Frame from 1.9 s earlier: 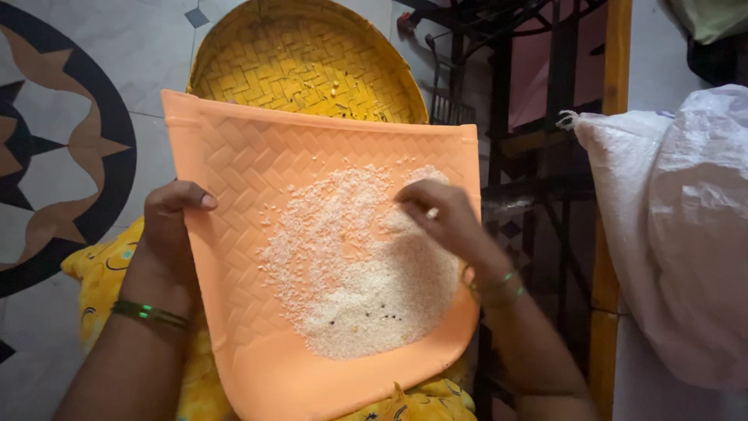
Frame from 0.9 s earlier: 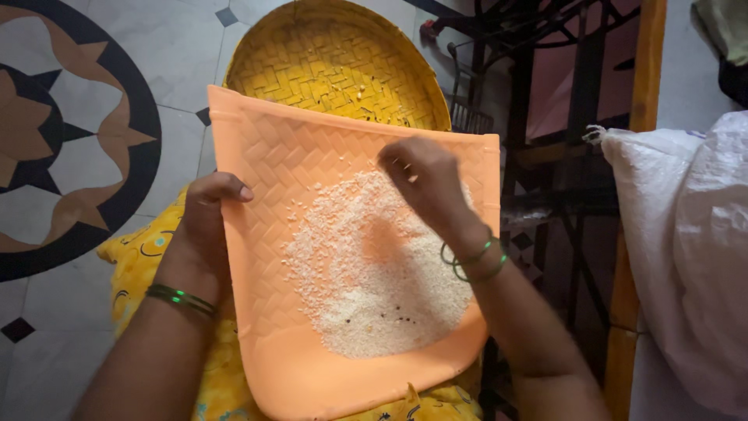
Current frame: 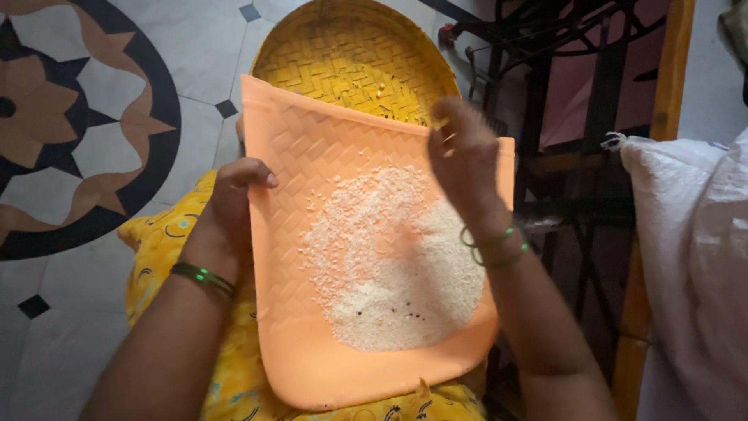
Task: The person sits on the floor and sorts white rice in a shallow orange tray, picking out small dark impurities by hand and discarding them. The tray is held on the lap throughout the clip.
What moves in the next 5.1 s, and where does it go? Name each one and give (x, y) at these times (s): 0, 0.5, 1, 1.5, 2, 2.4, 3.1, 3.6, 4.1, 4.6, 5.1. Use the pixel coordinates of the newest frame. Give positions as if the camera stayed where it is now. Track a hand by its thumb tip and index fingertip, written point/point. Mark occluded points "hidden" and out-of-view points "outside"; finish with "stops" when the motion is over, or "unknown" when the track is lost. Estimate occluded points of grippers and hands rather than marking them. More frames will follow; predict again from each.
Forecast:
right hand: (435, 127)/(437, 112) (329, 229)/(329, 223) (322, 226)/(326, 225) (311, 263)/(306, 260) (401, 127)/(394, 118) (405, 183)/(401, 177) (385, 213)/(352, 202) (373, 208)/(372, 201) (366, 182)/(368, 183) (332, 218)/(333, 213) (308, 244)/(313, 244)

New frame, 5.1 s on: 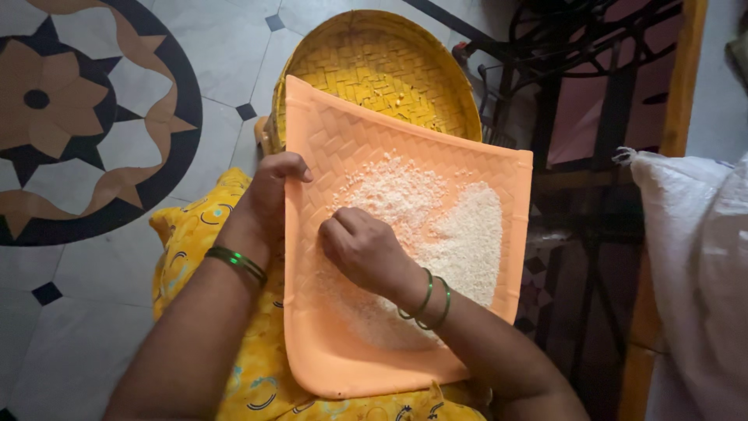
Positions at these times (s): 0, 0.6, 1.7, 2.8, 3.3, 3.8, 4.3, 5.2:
left hand: (305, 171)/(334, 153) (305, 172)/(332, 150) (300, 174)/(337, 147) (301, 171)/(332, 141) (301, 172)/(334, 141) (300, 172)/(334, 144) (295, 171)/(318, 135) (306, 173)/(336, 142)
right hand: (329, 238)/(334, 238) (430, 181)/(424, 177) (439, 211)/(443, 209) (493, 202)/(487, 186) (477, 203)/(481, 200) (465, 201)/(469, 203) (487, 215)/(491, 216) (417, 236)/(420, 232)

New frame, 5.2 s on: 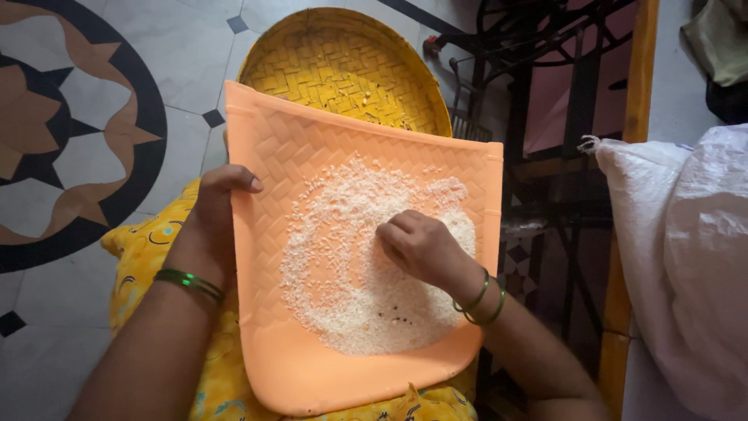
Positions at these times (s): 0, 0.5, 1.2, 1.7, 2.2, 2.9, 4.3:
right hand: (381, 239)/(384, 235) (439, 145)/(439, 123) (379, 224)/(381, 219) (405, 167)/(406, 165) (352, 230)/(354, 224) (441, 141)/(445, 125) (427, 247)/(426, 251)

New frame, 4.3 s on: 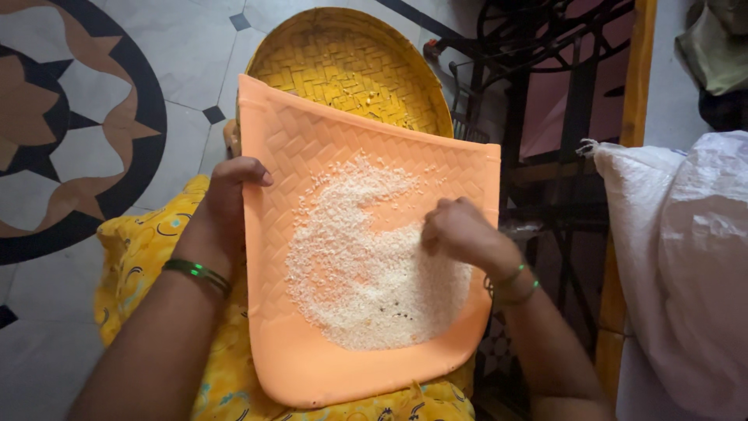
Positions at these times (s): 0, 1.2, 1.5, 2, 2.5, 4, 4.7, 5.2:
left hand: (265, 175)/(300, 147) (268, 181)/(299, 145) (264, 175)/(294, 143) (268, 175)/(288, 157) (265, 176)/(294, 144) stops
right hand: (427, 246)/(427, 249) (374, 201)/(354, 184) (454, 197)/(443, 175) (365, 238)/(366, 232) (409, 211)/(408, 215) (464, 241)/(444, 243) (382, 275)/(383, 266) (426, 192)/(428, 177)

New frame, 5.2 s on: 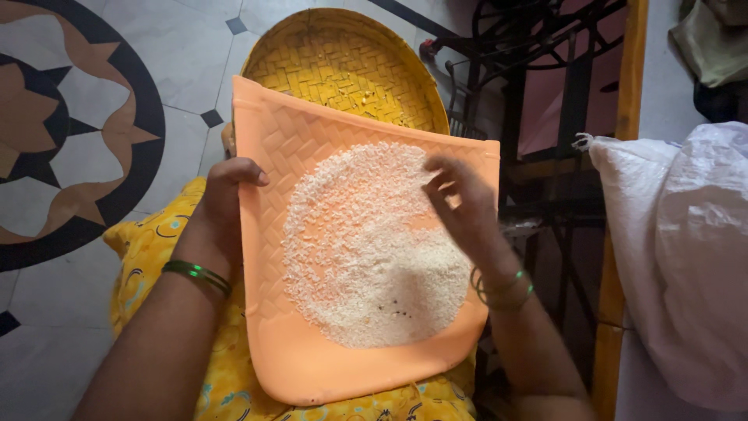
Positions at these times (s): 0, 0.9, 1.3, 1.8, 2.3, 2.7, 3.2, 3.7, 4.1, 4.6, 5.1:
right hand: (423, 188)/(424, 173) (462, 211)/(439, 213) (388, 258)/(370, 273) (448, 214)/(430, 195) (429, 223)/(412, 214) (353, 286)/(324, 289) (433, 211)/(412, 197) (413, 210)/(402, 198) (416, 240)/(403, 239) (408, 238)/(372, 222) (407, 263)/(393, 265)

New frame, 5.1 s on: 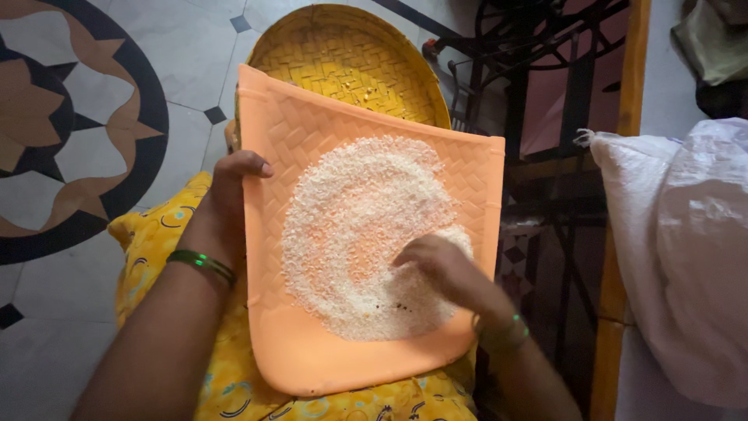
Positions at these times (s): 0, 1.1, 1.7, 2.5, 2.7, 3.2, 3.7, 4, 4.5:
left hand: (263, 166)/(285, 140) (271, 164)/(288, 149) (265, 167)/(294, 148) (271, 166)/(299, 148) (269, 170)/(297, 152) (266, 175)/(295, 165) (267, 177)/(302, 160) (268, 176)/(304, 160) (267, 174)/(297, 161)
right hand: (408, 260)/(394, 262) (336, 302)/(316, 307) (397, 190)/(379, 174) (297, 202)/(297, 198) (307, 200)/(308, 196) (304, 202)/(302, 200) (325, 168)/(323, 167) (298, 215)/(296, 207) (397, 198)/(394, 187)

